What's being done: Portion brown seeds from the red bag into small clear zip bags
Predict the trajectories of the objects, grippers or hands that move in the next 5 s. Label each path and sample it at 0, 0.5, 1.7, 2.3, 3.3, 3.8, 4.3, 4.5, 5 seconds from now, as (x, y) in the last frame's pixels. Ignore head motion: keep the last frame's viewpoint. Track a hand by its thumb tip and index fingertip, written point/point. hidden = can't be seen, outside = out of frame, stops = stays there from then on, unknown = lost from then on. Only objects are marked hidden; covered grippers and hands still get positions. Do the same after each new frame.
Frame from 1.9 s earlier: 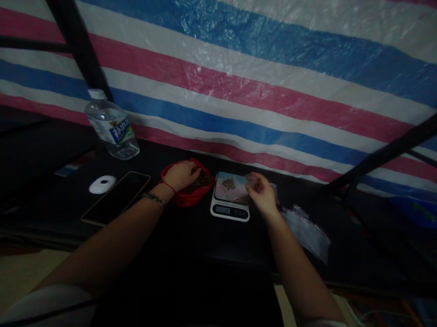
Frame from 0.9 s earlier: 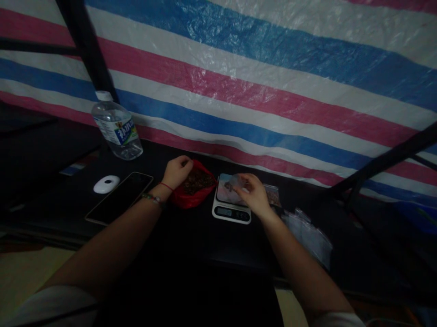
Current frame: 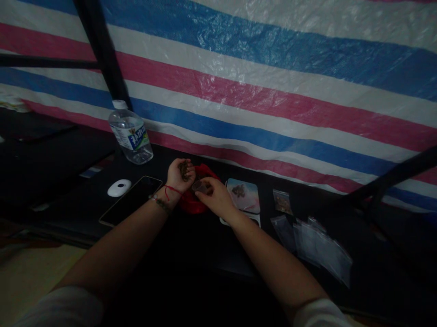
small clear plastic cup: (200, 187) (208, 182) (254, 186) (213, 165) (211, 187) stops
left hand: (186, 162)/(187, 161) (197, 164)/(198, 166) (212, 180)/(206, 183) (210, 177)/(206, 181) (197, 192)/(197, 187) (201, 189)/(203, 190) (170, 198)/(171, 198) (163, 200)/(165, 204) (178, 198)/(189, 198)
right hand: (197, 193)/(198, 185) (204, 185)/(206, 172) (248, 190)/(252, 178) (209, 169)/(211, 158) (215, 191)/(209, 185) (211, 192)/(206, 185) (213, 192)/(210, 188) stops

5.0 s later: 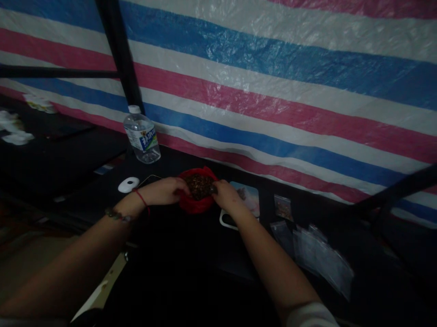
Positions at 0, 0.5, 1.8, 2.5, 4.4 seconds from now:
left hand: (181, 197)/(192, 198) (185, 194)/(184, 198) (191, 183)/(195, 183) (202, 191)/(203, 191) (201, 186)/(204, 187)
right hand: (215, 192)/(213, 191) (216, 193)/(212, 190) (211, 192)/(208, 186) (209, 193)/(205, 184) (212, 190)/(210, 182)

